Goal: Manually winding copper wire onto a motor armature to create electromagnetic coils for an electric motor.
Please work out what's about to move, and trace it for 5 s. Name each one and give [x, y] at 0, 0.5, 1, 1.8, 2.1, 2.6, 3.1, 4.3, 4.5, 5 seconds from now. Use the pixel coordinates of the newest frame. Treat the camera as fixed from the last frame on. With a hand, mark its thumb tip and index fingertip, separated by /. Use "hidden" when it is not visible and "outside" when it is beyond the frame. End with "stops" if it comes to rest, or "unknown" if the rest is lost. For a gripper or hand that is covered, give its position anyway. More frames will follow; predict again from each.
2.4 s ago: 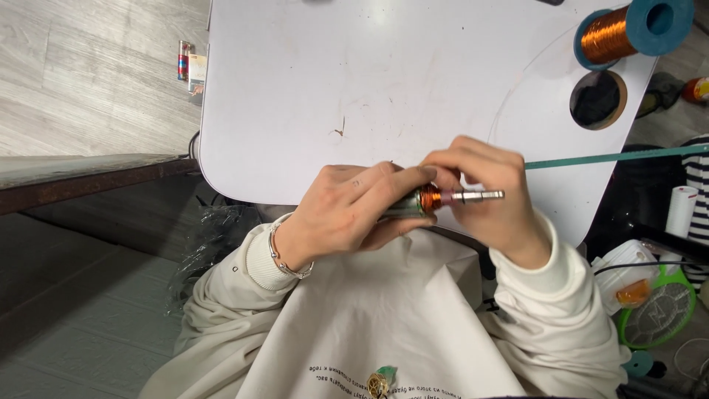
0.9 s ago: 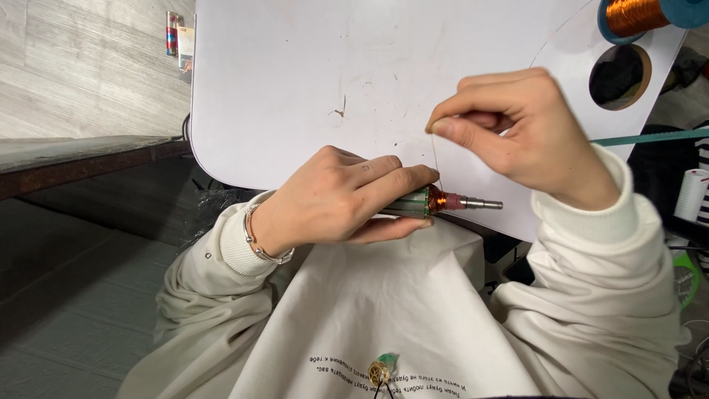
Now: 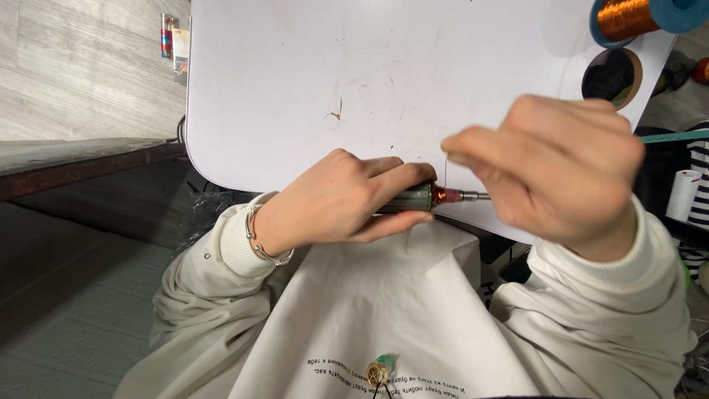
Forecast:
motor armature with copper windings: [423, 196] [396, 122] [393, 119] [428, 203] [424, 199] [404, 126] [421, 158] [420, 158] [426, 184] [415, 140]
left hand: [422, 212]/[425, 172] [406, 139]/[408, 113] [397, 136]/[413, 98] [428, 214]/[435, 176] [428, 215]/[430, 168] [415, 144]/[405, 94] [418, 164]/[420, 127] [418, 164]/[419, 129] [426, 194]/[432, 154] [428, 157]/[430, 109]
right hand: [458, 141]/[455, 143] [435, 223]/[433, 223] [452, 235]/[437, 236] [461, 96]/[461, 99] [436, 115]/[435, 121] [443, 187]/[433, 184] [456, 142]/[458, 148] [444, 151]/[444, 160] [448, 153]/[446, 151] [445, 149]/[440, 141]

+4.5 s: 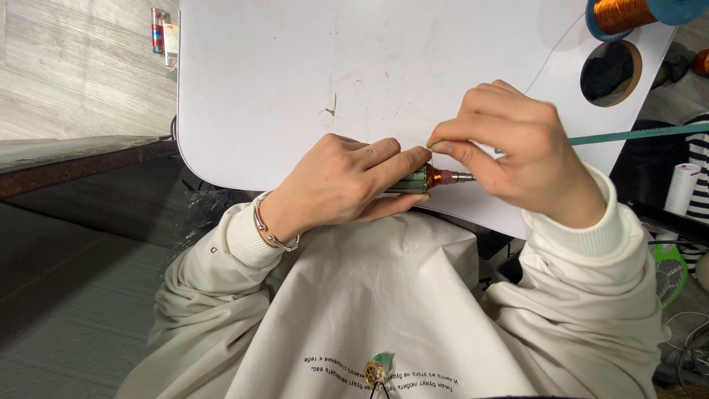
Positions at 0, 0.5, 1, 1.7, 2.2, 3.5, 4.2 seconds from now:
motor armature with copper windings: [420, 178] [408, 135] [405, 116] [420, 164] [358, 94] [259, 107] [372, 140]
teal spool of copper wire: [636, 11] [636, 11] [636, 11] [636, 11] outside outside outside
left hand: [421, 189]/[425, 149] [421, 152]/[422, 103] [407, 122]/[414, 89] [424, 168]/[431, 143] [380, 108]/[373, 75] [281, 122]/[265, 83] [395, 163]/[386, 117]
right hand: [442, 147]/[439, 145] [439, 143]/[434, 135] [420, 134]/[417, 141] [437, 133]/[428, 144] [617, 23]/outside [626, 34]/[647, 1] [418, 178]/[413, 162]

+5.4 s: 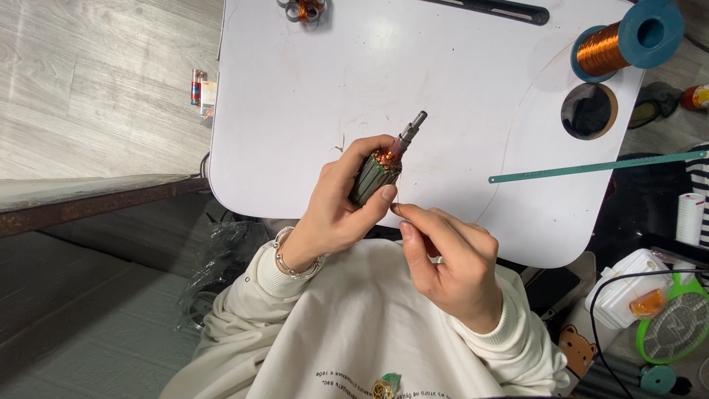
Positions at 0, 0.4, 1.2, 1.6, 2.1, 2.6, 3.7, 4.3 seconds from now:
motor armature with copper windings: [382, 167] [391, 179] [397, 186] [397, 188] [391, 176] [401, 206] [400, 223] [397, 190]
left hand: [393, 187]/[401, 145] [404, 197]/[406, 154] [406, 205]/[412, 159] [406, 205]/[415, 161] [401, 184]/[411, 139] [391, 219]/[401, 175] [385, 228]/[389, 204] [385, 202]/[389, 168]
right hand: [408, 216]/[391, 211] [417, 204]/[416, 191] [414, 195]/[413, 206] [415, 196]/[415, 206] [425, 197]/[407, 197] [441, 187]/[422, 190] [430, 198]/[415, 199] [417, 209]/[413, 212]

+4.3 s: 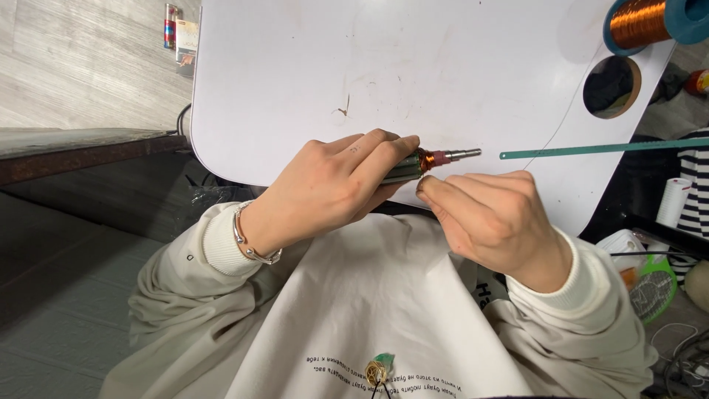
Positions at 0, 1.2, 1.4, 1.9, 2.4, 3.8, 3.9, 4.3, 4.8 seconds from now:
motor armature with copper windings: [413, 164] [418, 153] [420, 180] [411, 151] [418, 192] [438, 200] [439, 186] [423, 181] [396, 163]
left hand: [397, 176]/[407, 138] [393, 151]/[408, 123] [397, 188]/[414, 157] [402, 170]/[412, 129] [396, 198]/[419, 169] [415, 199]/[431, 171] [418, 197]/[433, 157] [394, 182]/[416, 153] [398, 187]/[402, 142]
right hand: [431, 186]/[428, 190] [448, 161]/[440, 168] [443, 161]/[438, 163] [425, 183]/[423, 186] [451, 155]/[437, 155] [453, 198]/[449, 197] [450, 202]/[457, 206] [447, 181]/[445, 179] [436, 164]/[428, 167]

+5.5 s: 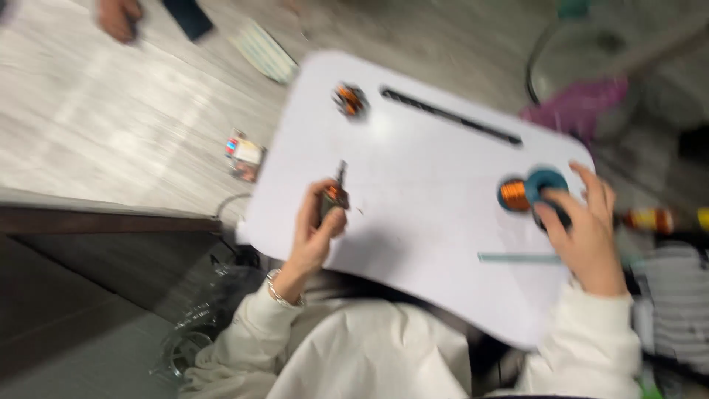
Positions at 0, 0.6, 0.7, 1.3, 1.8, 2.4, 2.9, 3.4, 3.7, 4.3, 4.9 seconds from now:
motor armature with copper windings: [332, 197] [334, 208] [341, 219] [352, 221] [360, 219] [371, 223] [374, 226] [378, 228] [381, 236] [361, 223] [354, 210]
teal spool of copper wire: [530, 192] [516, 200] [519, 205] [504, 207] [488, 216] [473, 222] [462, 225] [456, 219] [456, 219] [450, 221] [445, 224]
left hand: [341, 214]/[336, 184] [342, 222]/[347, 195] [347, 233]/[356, 212] [358, 232]/[362, 209] [361, 228]/[368, 206] [371, 228]/[379, 216] [369, 227]/[380, 215] [374, 234]/[382, 217] [375, 236]/[389, 223] [369, 232]/[369, 217] [372, 218]/[360, 204]
right hand: [539, 211]/[541, 197] [523, 220]/[527, 172] [513, 215]/[539, 183] [509, 233]/[504, 182] [483, 255]/[487, 188] [468, 249]/[489, 200] [458, 243]/[491, 220] [446, 244]/[458, 200] [407, 225]/[396, 216] [449, 247]/[446, 182] [459, 254]/[446, 207]

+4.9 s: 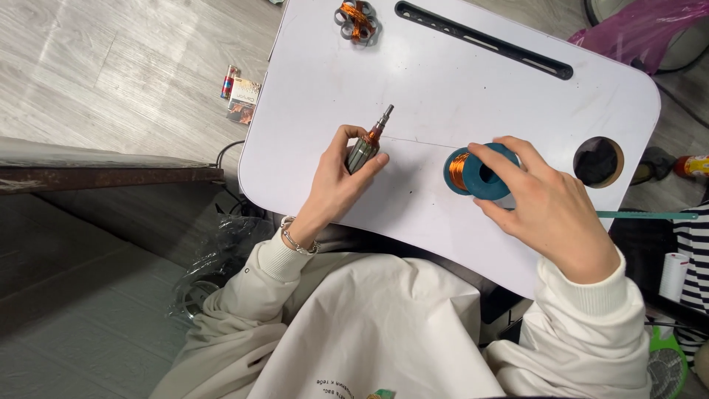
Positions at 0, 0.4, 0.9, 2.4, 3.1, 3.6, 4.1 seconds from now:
motor armature with copper windings: [364, 149] [367, 137] [373, 141] [369, 143] [376, 145] [394, 153] [388, 137]
teal spool of copper wire: [476, 172] [462, 173] [456, 173] [435, 173] [432, 168] [445, 184] [440, 188]
left hand: [386, 159]/[372, 141] [371, 142]/[377, 129] [377, 145]/[385, 134] [388, 155]/[383, 134] [397, 158]/[388, 133] [383, 145]/[403, 149] [385, 137]/[399, 129]
right hand: [487, 201]/[477, 145] [467, 208]/[452, 151] [456, 197]/[470, 141] [448, 203]/[444, 144] [409, 183]/[461, 159] [434, 192]/[463, 151] [423, 177]/[473, 180]

